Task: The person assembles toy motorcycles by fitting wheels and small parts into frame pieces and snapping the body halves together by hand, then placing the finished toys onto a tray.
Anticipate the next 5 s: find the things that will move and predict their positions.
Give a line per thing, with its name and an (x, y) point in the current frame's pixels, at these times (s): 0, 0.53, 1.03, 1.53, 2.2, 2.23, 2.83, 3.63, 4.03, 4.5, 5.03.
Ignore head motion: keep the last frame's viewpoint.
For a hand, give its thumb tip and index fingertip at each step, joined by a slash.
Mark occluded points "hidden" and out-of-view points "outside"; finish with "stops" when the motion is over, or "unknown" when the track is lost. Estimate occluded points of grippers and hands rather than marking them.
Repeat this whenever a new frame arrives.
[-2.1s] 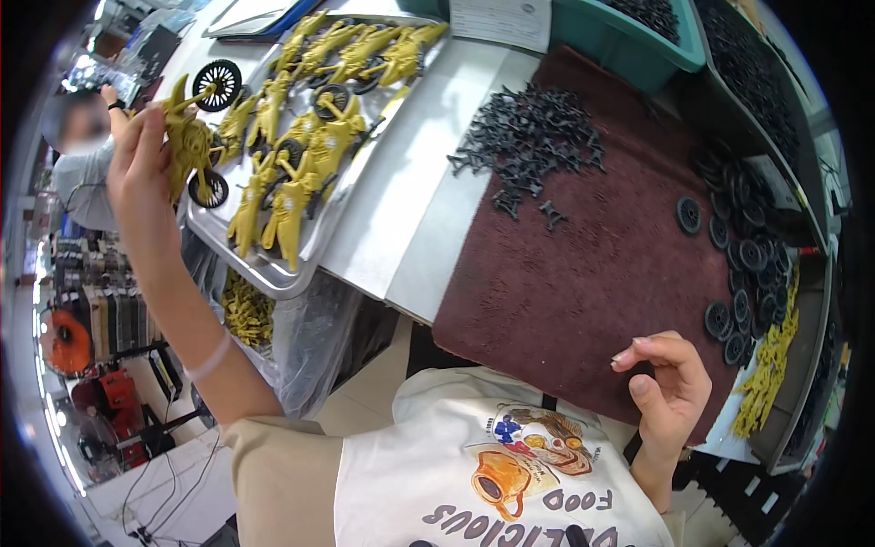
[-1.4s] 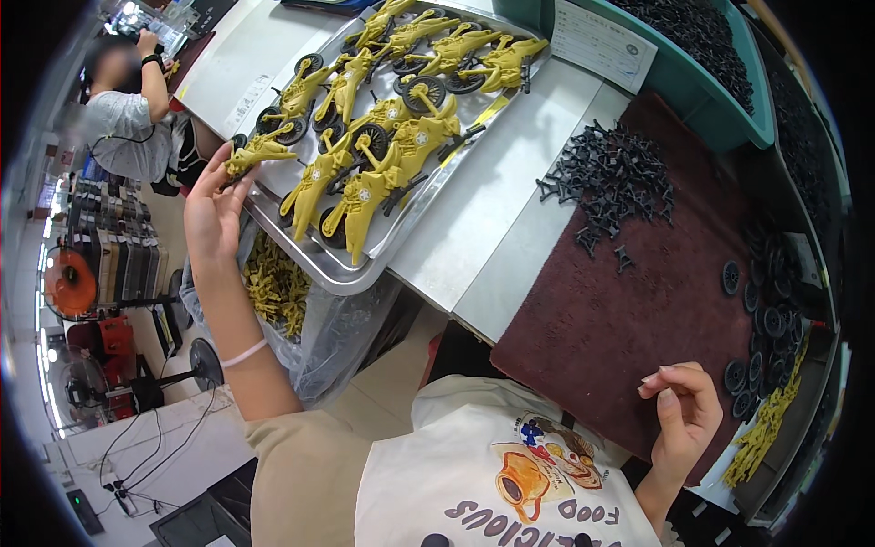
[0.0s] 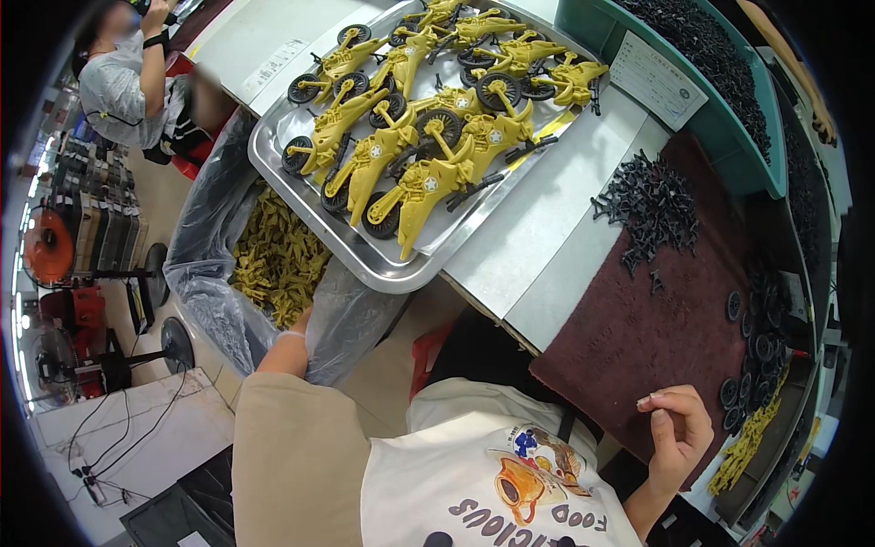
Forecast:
yellow motorcycle body half with axle pins: hidden hidden (281, 285) (626, 412) (640, 417) (643, 417) (644, 453) (707, 384) (672, 386) (681, 400) (684, 405)
yellow motorcycle body half with axle sockets: hidden hidden (270, 289) (634, 398) (656, 394) (658, 398) (664, 429) (657, 332) (651, 332) (650, 318) (650, 323)
left hand: (315, 286)/(305, 276) (314, 289)/(307, 277) (263, 298)/(271, 280) (625, 493)/(652, 355) (651, 472)/(680, 370) (651, 474)/(683, 375) (656, 484)/(694, 414) (632, 349)/(644, 296) (634, 329)/(656, 310) (636, 305)/(652, 271) (641, 311)/(658, 288)
right hand: (655, 408)/(654, 400) (663, 405)/(663, 395) (672, 408)/(674, 398) (631, 434)/(671, 390) (636, 437)/(658, 414) (637, 438)/(660, 419) (641, 468)/(670, 458) (735, 390)/(750, 386) (695, 392)/(720, 364) (709, 392)/(725, 366) (700, 384)/(700, 368)

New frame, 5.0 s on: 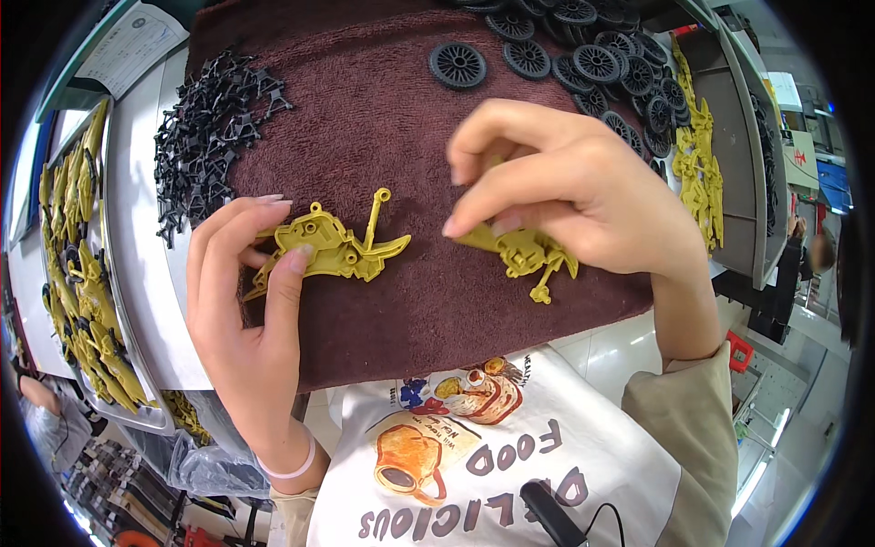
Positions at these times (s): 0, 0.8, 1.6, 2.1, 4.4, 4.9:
yellow motorcycle body half with axle pins: (524, 249) (487, 250) (487, 250) (487, 250) (497, 257) (538, 254)
yellow motorcycle body half with axle sockets: (321, 246) (306, 231) stops
black spoked toy wheel: (457, 64) hidden (425, 268) (424, 270) hidden hidden
black spoked toy wheel: hidden (621, 126) (635, 191) (581, 279) (547, 297) (594, 273)
small black kickstand: hidden hidden hidden hidden (574, 271) (579, 302)
left hand: (294, 251)/(275, 214) (466, 81)/(480, 56) (419, 311)/(428, 281) (424, 315)/(439, 297) (457, 276)/(455, 245) (521, 272)/(491, 271)
right hand: (511, 215)/(464, 214) (607, 100)/(601, 55) (656, 186)/(639, 167) (593, 277)/(596, 243) (581, 282)/(585, 249) (577, 314)/(596, 305)

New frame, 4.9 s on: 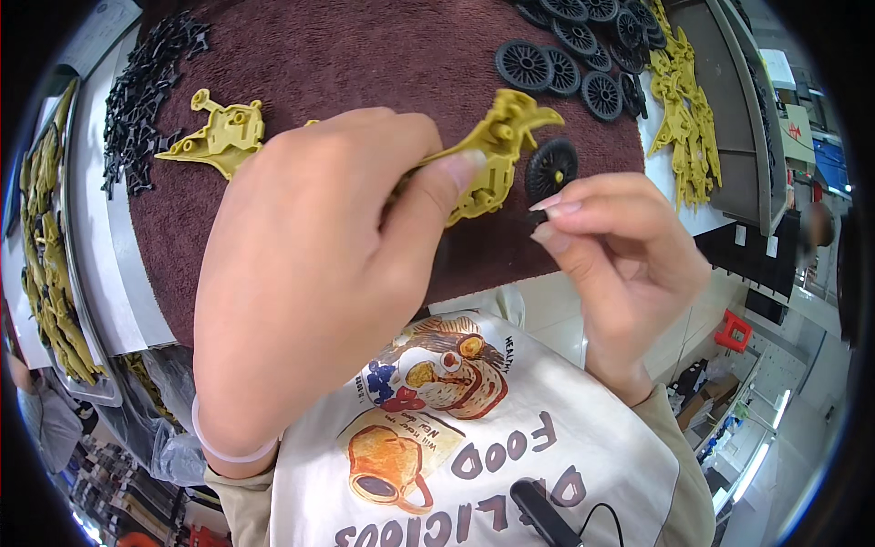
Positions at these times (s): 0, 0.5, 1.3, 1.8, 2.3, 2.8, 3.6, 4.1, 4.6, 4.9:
yellow motorcycle body half with axle pins: (483, 167) (464, 177) (283, 181) (341, 201) (350, 220) (310, 226) (326, 264) (331, 277) (332, 279) (328, 270)
black spoked toy wheel: hidden (416, 291) (229, 297) (277, 304) (284, 321) (244, 324) (256, 371) (261, 390) (262, 386) (264, 377)
black spoked toy wheel: (552, 174) (542, 151) (502, 122) (500, 104) (411, 161) (358, 173) (366, 246) (378, 275) (368, 278) (357, 263)
small black kickstand: (539, 217) (502, 216) (317, 223) (374, 241) (374, 264) (315, 270) (331, 336) (339, 352) (335, 349) (331, 340)
black toy handlebar: hidden hidden hidden hidden hidden outside (262, 171) (257, 203) (252, 221) (262, 204)
left hand: (447, 171)/(412, 178) (429, 182)/(413, 215) (217, 190)/(234, 221) (275, 204)/(286, 221) (283, 231)/(286, 225) (242, 246)/(253, 240) (263, 288)/(255, 256) (274, 306)/(259, 280) (269, 305)/(261, 277) (270, 294)/(257, 265)
right hand: (540, 238)/(560, 214) (509, 234)/(517, 218) (551, 138)/(537, 61) (544, 98)/(514, 37) (435, 165)/(428, 98) outside (286, 145)/(242, 131) (263, 182)/(261, 158) (253, 208)/(271, 196) (256, 212)/(262, 192)

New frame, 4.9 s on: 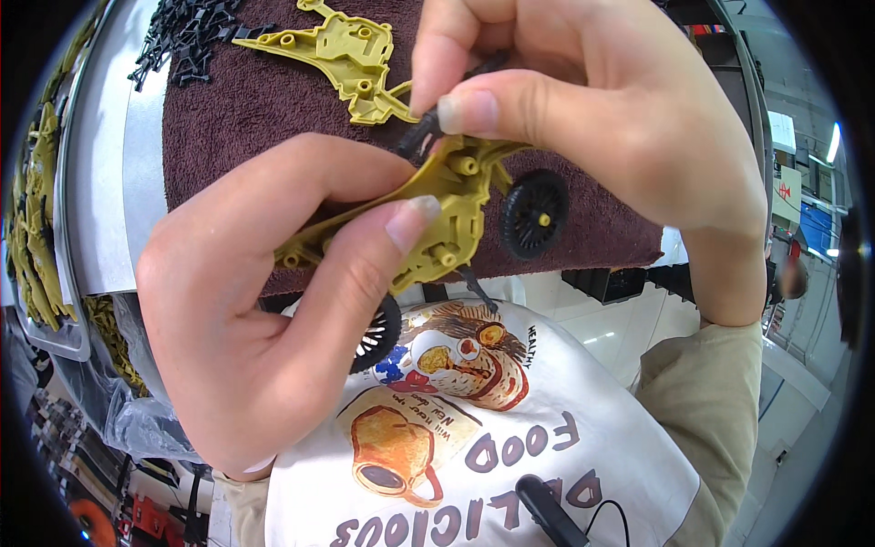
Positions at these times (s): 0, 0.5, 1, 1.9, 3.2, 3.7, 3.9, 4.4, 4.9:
yellow motorcycle body half with axle pins: (437, 222) (399, 237) (416, 168) (435, 170) hidden hidden hidden hidden hidden
yellow motorcycle body half with axle sockets: (351, 55) (351, 55) outside (429, 118) (428, 129) (435, 131) (410, 136) (437, 136) (442, 135)
black spoked toy wheel: (365, 332) (321, 335) (323, 238) hidden (332, 185) (345, 182) (321, 191) (340, 186) (349, 182)
black spoked toy wheel: (535, 215) (490, 248) (497, 195) hidden (499, 187) (498, 182) (472, 185) (499, 191) (498, 180)
small black kickstand: (479, 291) (423, 309) (429, 231) hidden (446, 204) (448, 201) (426, 207) (452, 212) (454, 201)
black toy handlebar: (432, 123) (410, 152) (463, 85) hidden (465, 76) (468, 78) (440, 79) (472, 80) (484, 79)
left hand: (408, 227)/(384, 191) (359, 254)/(330, 233) (381, 147)/(358, 142) (358, 196)/(356, 64) unknown
right hand: (431, 127)/(419, 112) outside outside (504, 110)/(470, 17) (482, 147)/(474, 98) (456, 148)/(445, 101) (444, 159)/(432, 110) (498, 148)/(481, 111) (499, 152)/(503, 114)

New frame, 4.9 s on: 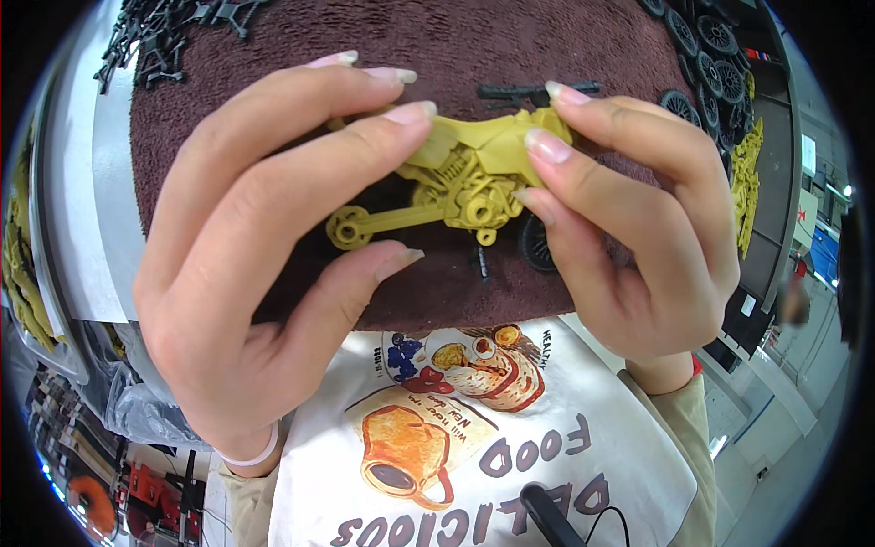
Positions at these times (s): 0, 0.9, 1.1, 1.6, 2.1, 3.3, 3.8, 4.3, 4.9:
yellow motorcycle body half with axle sockets: (472, 167) (454, 177) (458, 177) (459, 171) (485, 176) (476, 162) (469, 160) (494, 149) (511, 189)
black spoked toy wheel: (344, 230) (330, 236) (331, 239) (330, 220) (362, 240) (343, 214) (332, 203) (355, 189) (355, 255)
black spoked toy wheel: (541, 242) (517, 248) (523, 248) (533, 237) (547, 242) (535, 239) (533, 241) (565, 220) (580, 240)
small black kickstand: (481, 261) (463, 271) (469, 274) (471, 268) (487, 272) (486, 259) (478, 258) (498, 244) (514, 283)
black toy handlebar: (536, 92) (521, 90) (518, 90) (524, 87) (537, 92) (527, 79) (519, 73) (549, 67) (579, 88)
left hand: (388, 257)/(409, 119) (383, 253)/(382, 125) (375, 250)/(384, 138) (368, 231)/(384, 133) (377, 240)/(401, 121) (369, 217)/(405, 95) (369, 235)/(390, 129) (398, 222)/(432, 123) (411, 284)/(460, 143)
right hand: (538, 182)/(556, 145) (529, 183)/(535, 157) (531, 191)/(545, 159) (556, 222)/(552, 169) (589, 213)/(599, 148) (575, 189)/(568, 152) (547, 209)/(559, 178) (602, 208)/(616, 165) (625, 261)/(622, 134)

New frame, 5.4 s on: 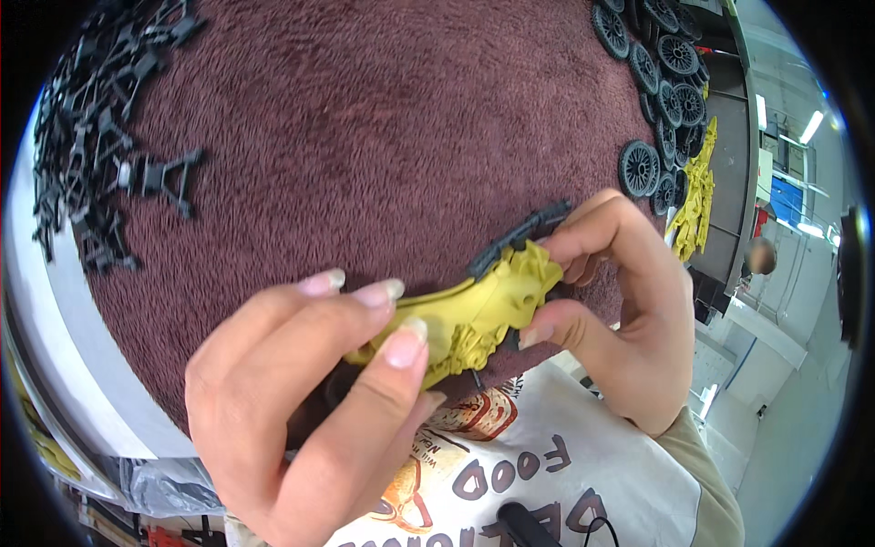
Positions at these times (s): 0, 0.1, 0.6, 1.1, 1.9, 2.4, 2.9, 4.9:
yellow motorcycle body half with axle pins: (444, 291) (439, 304) (412, 299) (380, 292) (484, 453) (475, 444) hidden (560, 473)
yellow motorcycle body half with axle sockets: (468, 321) (465, 332) (452, 284) (416, 319) (481, 475) (482, 460) (501, 382) (556, 491)
black spoked toy wheel: (342, 386) (351, 391) hidden hidden hidden hidden (289, 434) (608, 509)
black spoked toy wheel: (510, 307) (510, 307) (510, 308) hidden hidden hidden (504, 438) (450, 494)
small black kickstand: (479, 380) (480, 381) (463, 349) hidden hidden hidden (437, 467) (470, 526)
black toy handlebar: (518, 235) (520, 245) (496, 213) (505, 252) (588, 435) (598, 392) (619, 340) hidden
left hand: (410, 396)/(409, 338) (422, 403)/(416, 348) (383, 338)/(388, 303) (377, 359)/(317, 305) (472, 540)/(372, 491) outside/(330, 443) outside/(123, 336) (533, 506)/(416, 521)
right hand: (518, 333)/(555, 265) (513, 344)/(560, 276) (493, 306)/(532, 248) (482, 312)/(507, 234) (510, 473)/(556, 384) (511, 452)/(557, 342) (532, 435)/(541, 285) (492, 500)/(584, 477)

